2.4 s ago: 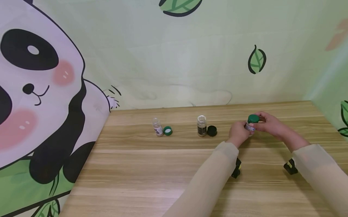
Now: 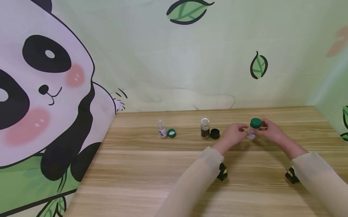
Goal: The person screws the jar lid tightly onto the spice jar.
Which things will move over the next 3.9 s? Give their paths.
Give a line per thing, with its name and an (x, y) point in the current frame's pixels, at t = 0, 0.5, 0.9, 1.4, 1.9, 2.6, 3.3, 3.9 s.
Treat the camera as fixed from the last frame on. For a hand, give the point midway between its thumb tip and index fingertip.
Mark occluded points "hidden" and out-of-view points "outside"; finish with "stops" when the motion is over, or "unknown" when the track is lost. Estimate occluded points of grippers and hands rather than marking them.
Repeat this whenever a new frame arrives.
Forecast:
left hand: (241, 128) (237, 131) (236, 137) (231, 139) (224, 140) (213, 143) (198, 142) (191, 134)
right hand: (245, 124) (253, 131) (254, 136) (253, 140) (247, 142) (237, 144) (224, 144) (219, 138)

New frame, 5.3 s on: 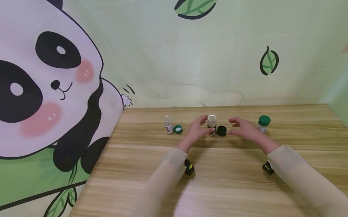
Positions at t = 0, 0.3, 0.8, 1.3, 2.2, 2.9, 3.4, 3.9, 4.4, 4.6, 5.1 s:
black jar lid: (221, 131) (221, 131) (221, 131) (221, 130) (221, 130) (223, 127) (224, 119) (223, 119) (221, 119) (222, 117) (221, 115)
right hand: (221, 124) (220, 125) (218, 127) (216, 128) (216, 129) (216, 126) (218, 119) (217, 118) (215, 118) (215, 117) (211, 115)

